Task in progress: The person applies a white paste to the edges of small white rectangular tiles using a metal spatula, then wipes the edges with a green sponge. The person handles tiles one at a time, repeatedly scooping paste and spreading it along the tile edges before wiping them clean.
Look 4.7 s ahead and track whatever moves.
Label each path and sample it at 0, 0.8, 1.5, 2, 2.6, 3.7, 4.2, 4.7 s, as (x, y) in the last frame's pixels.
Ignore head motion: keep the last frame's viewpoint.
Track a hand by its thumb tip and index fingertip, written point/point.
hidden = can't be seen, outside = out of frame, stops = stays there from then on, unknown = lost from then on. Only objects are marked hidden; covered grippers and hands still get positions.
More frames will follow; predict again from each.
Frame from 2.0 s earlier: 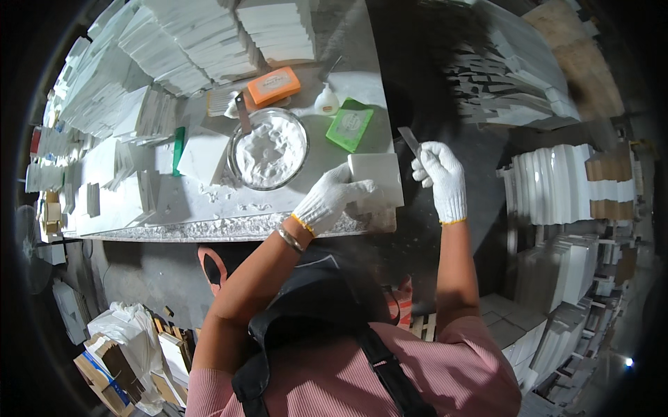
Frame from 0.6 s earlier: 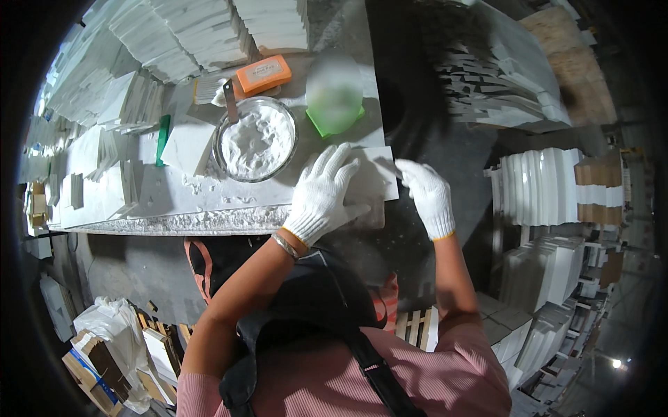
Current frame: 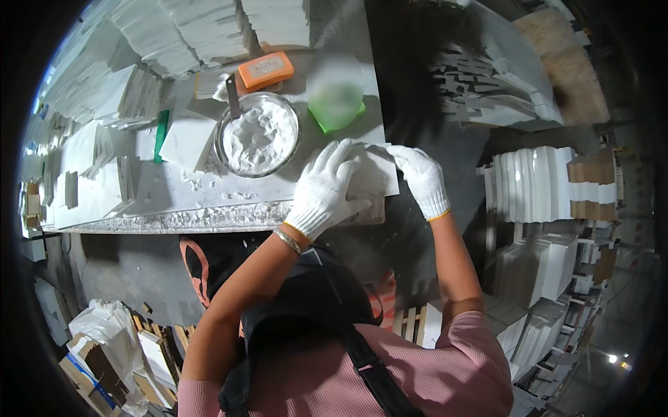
flat metal spatula blade: (380, 147) (376, 154) (431, 217) (400, 159) (390, 168) (391, 178) (407, 177) (411, 205)
left hand: (362, 202)/(355, 159) (361, 217)/(350, 171) (363, 193)/(354, 145) (369, 200)/(366, 147) (365, 209)/(364, 162) (364, 207)/(365, 160) (365, 202)/(363, 154) (420, 231)/(408, 206)
right hand: (400, 163)/(394, 153) (399, 170)/(393, 159) (432, 226)/(430, 219) (398, 171)/(394, 160) (388, 177)/(378, 166) (390, 184)/(378, 173) (407, 196)/(403, 178) (417, 233)/(426, 203)

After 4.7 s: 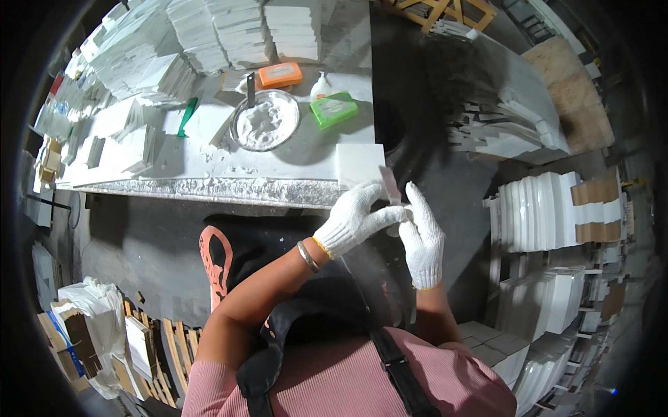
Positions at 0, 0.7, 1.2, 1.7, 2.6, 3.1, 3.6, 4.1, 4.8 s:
flat metal spatula blade: (390, 185) (283, 128) stops
green sponge block: (334, 109) (334, 109) (330, 110) (407, 151) (385, 152) (389, 178) (388, 179) (387, 166) (390, 153)
left hand: (400, 213)/(390, 192) (320, 199)/(312, 192) (350, 200)/(344, 162) (363, 200)/(357, 151) stops
right hand: (399, 219)/(408, 189) (303, 132)/(300, 124) (340, 126)/(335, 94) (409, 157)/(413, 135) (379, 166)/(393, 136) (381, 186)/(397, 153) (382, 191)/(397, 156) (381, 179)/(395, 149) (385, 161)/(396, 141)

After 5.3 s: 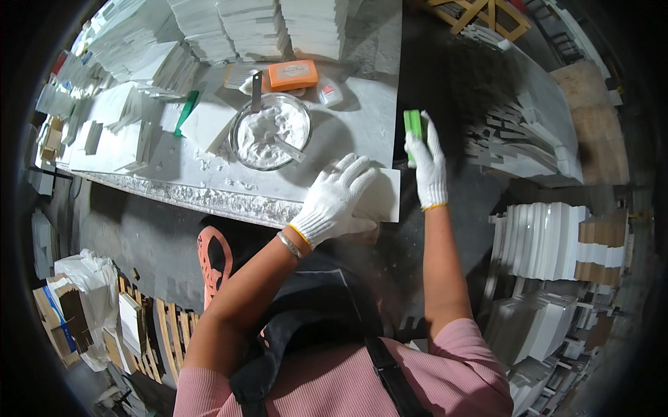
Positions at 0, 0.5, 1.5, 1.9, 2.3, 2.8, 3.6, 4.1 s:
white square tile: (376, 195) (370, 202) (346, 228) (331, 239) (318, 248) (301, 252) (300, 242) (295, 246)
green sponge block: (413, 131) (368, 118) stops
left hand: (366, 220)/(371, 170) (370, 230)/(362, 170) (350, 261)/(330, 208) (331, 267)/(293, 195) (296, 247)/(296, 233) (282, 248)/(288, 232) (280, 240)/(284, 226) (277, 244)/(280, 225)
right hand: (408, 134)/(416, 118) (385, 203)/(410, 162) (382, 263)/(370, 235) (352, 250)/(354, 248) (336, 250)/(338, 236) (350, 219)/(336, 213) (330, 272)/(336, 263) (333, 259)/(330, 225)

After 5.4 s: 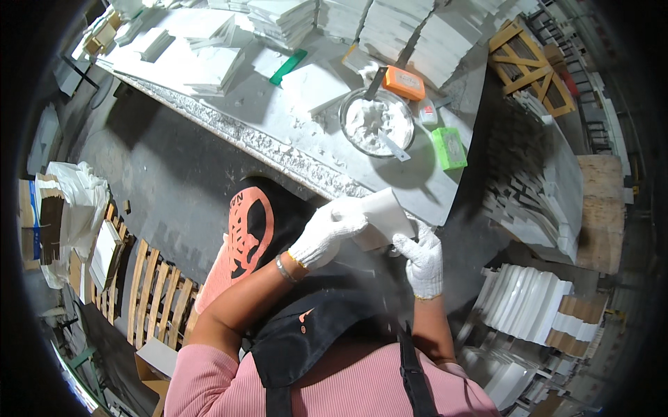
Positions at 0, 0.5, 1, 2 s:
white square tile: (379, 219) (357, 178) (354, 168) (357, 168)
left hand: (361, 224)/(362, 205) (349, 178)/(354, 167) (345, 166)/(349, 160) (347, 166)/(349, 155)
right hand: (399, 234)/(400, 215) (399, 158)/(408, 140) (419, 145)/(414, 137) (419, 150)/(414, 138)

